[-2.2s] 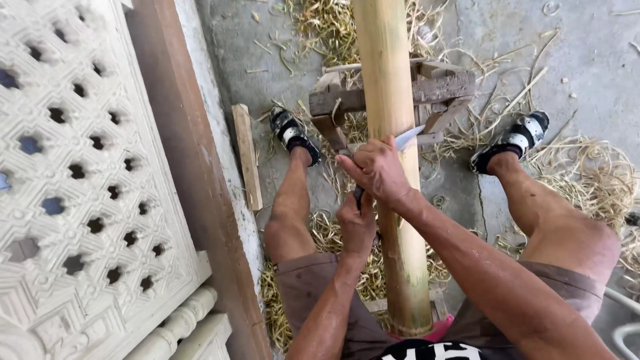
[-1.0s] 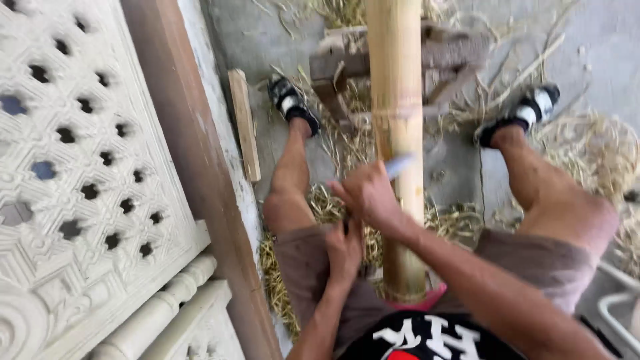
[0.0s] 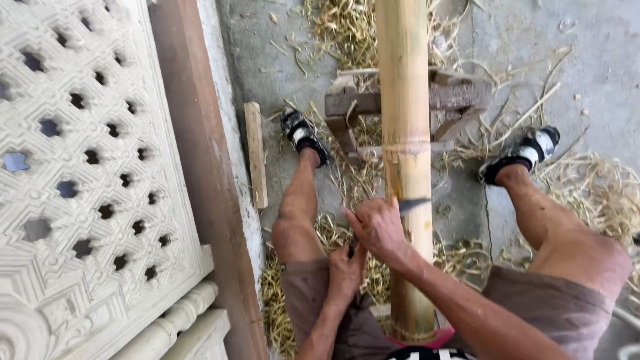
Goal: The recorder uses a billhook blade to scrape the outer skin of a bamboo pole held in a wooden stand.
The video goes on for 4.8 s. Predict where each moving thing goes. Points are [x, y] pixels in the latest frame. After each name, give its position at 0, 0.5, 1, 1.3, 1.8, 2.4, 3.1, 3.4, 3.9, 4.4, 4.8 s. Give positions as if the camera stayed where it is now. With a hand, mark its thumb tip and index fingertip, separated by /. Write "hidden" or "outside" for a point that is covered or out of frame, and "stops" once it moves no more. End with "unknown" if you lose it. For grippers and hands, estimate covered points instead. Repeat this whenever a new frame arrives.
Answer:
curved billhook with wooden handle: [378, 216] [378, 163] [377, 206] [377, 202] [368, 197] [365, 182] [366, 174] [366, 174] [372, 154] [370, 177] [370, 177]
left hand: [364, 242]/[368, 248] [367, 193]/[366, 202] [376, 237]/[380, 241] [389, 203]/[383, 208] [393, 214]/[363, 204] [387, 198]/[354, 188] [386, 188]/[356, 181] [389, 189]/[356, 182] [397, 169]/[362, 160] [392, 191]/[360, 184] [393, 190]/[360, 186]
right hand: [345, 213]/[362, 225] [340, 161]/[362, 172] [342, 217]/[356, 218] [475, 165]/[480, 159] [430, 164]/[424, 176] [426, 149]/[423, 164] [428, 143]/[424, 158] [427, 138]/[427, 159] [435, 126]/[429, 142] [430, 141]/[427, 160] [427, 141]/[423, 157]

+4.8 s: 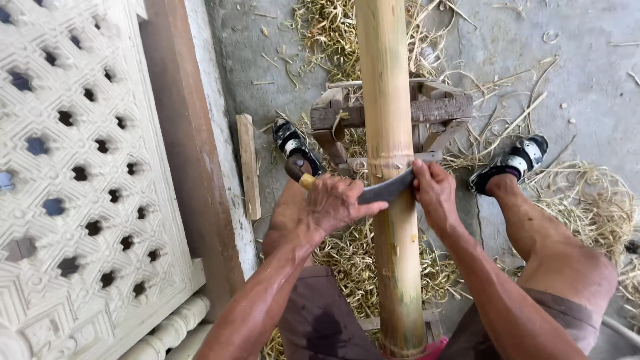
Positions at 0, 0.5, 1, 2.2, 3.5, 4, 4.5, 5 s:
curved billhook with wooden handle: [361, 195] [363, 199] [368, 165] [361, 202] [361, 192] [361, 195] [364, 162] [360, 187]
left hand: [383, 209]/[352, 204] [386, 213]/[355, 208] [395, 180]/[362, 177] [383, 218]/[352, 210] [380, 207]/[352, 202] [379, 209]/[351, 204] [385, 173]/[354, 169] [382, 201]/[352, 195]
right hand: [417, 160]/[413, 175] [419, 158]/[420, 177] [425, 133]/[422, 154] [419, 166]/[412, 178] [422, 151]/[419, 174] [421, 152]/[419, 175] [423, 133]/[424, 143] [417, 149]/[418, 170]

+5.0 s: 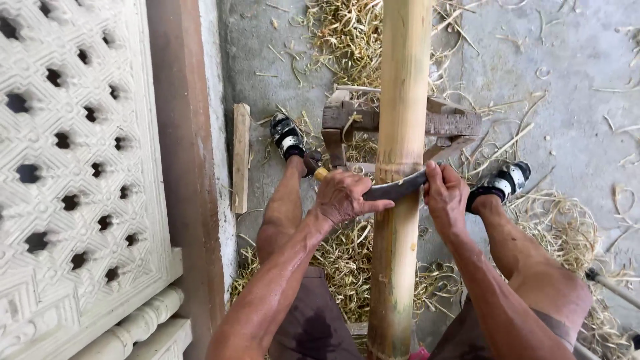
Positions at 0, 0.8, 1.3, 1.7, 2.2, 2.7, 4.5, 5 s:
curved billhook with wooden handle: [369, 192] [372, 164] [370, 194] [369, 193] [379, 180] [371, 187] hidden hidden
thick bamboo pole: [400, 169] [400, 169] [400, 169] [400, 169] [400, 169] [400, 169] [436, 182] [429, 180]
left hand: [391, 209]/[360, 199] [391, 181]/[362, 173] [385, 210]/[358, 200] [388, 211]/[357, 200] [398, 198]/[368, 189] [391, 206]/[360, 195] unknown
right hand: [431, 162]/[428, 182] [436, 148]/[433, 169] [434, 162]/[428, 180] [434, 168]/[426, 184] [441, 152]/[433, 168] [434, 166]/[427, 183] [379, 260]/[436, 228] [375, 254]/[431, 231]

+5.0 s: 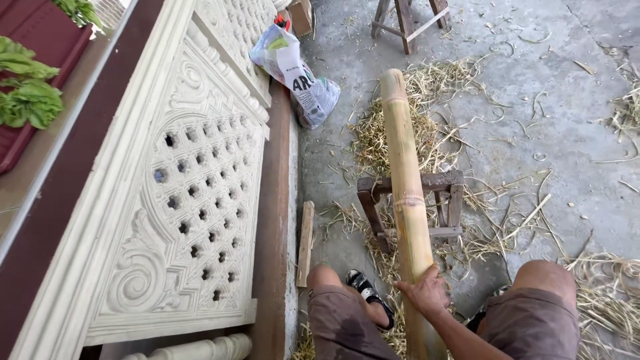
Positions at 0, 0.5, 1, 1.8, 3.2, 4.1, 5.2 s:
curved billhook with wooden handle: hidden hidden hidden [254, 294] [388, 173] [400, 277] [394, 221]
thick bamboo pole: [409, 201] [402, 201] [392, 204] [398, 212] [397, 201] stops
right hand: [396, 284]/[441, 264] [405, 290]/[432, 280] [391, 298]/[427, 277] [400, 311]/[434, 299] [413, 174]/[424, 177] [438, 280]/[453, 287] [424, 223]/[439, 229]

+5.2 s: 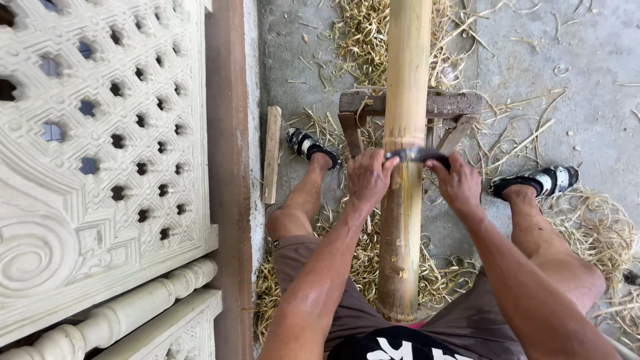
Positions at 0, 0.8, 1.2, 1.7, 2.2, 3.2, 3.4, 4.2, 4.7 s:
curved billhook with wooden handle: [393, 155] [334, 156] [321, 172] [373, 141] [397, 107] [397, 179] [403, 128] [398, 192] [401, 184]
left hand: [396, 160]/[384, 164] [336, 171]/[349, 178] [322, 187]/[335, 196] [362, 154]/[358, 165] [399, 111]/[383, 115] [398, 187]/[383, 191] [404, 136]/[387, 141] [397, 198]/[384, 202] [405, 190]/[391, 190]
right hand: [431, 162]/[447, 169] [395, 97]/[438, 76] [395, 90]/[439, 62] [546, 117]/[548, 135] [430, 112]/[447, 115] [437, 189]/[443, 193] [434, 139]/[446, 142] [431, 205]/[435, 207] [433, 192]/[443, 199]

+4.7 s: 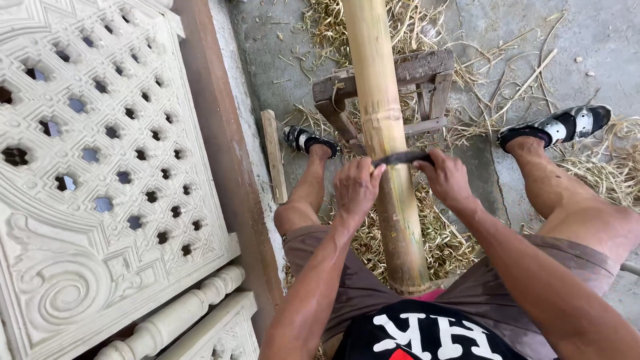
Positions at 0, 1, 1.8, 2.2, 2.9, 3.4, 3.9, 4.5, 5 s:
curved billhook with wooden handle: [382, 161] [371, 101] [376, 150] [366, 98] [378, 195] [361, 95] [381, 203] [360, 80] [370, 135]
left hand: [383, 166]/[370, 169] [371, 100]/[359, 111] [374, 154]/[364, 163] [366, 99]/[356, 110] [373, 194]/[364, 200] [362, 96]/[351, 104] [378, 205]/[367, 201] [358, 82]/[349, 91] [368, 138]/[358, 143]
right hand: [417, 162]/[430, 167] [408, 98]/[422, 98] [416, 151]/[425, 153] [405, 93]/[422, 95] [417, 196]/[429, 201] [401, 91]/[419, 91] [420, 207]/[435, 214] [400, 75]/[417, 79] [405, 134]/[428, 139]

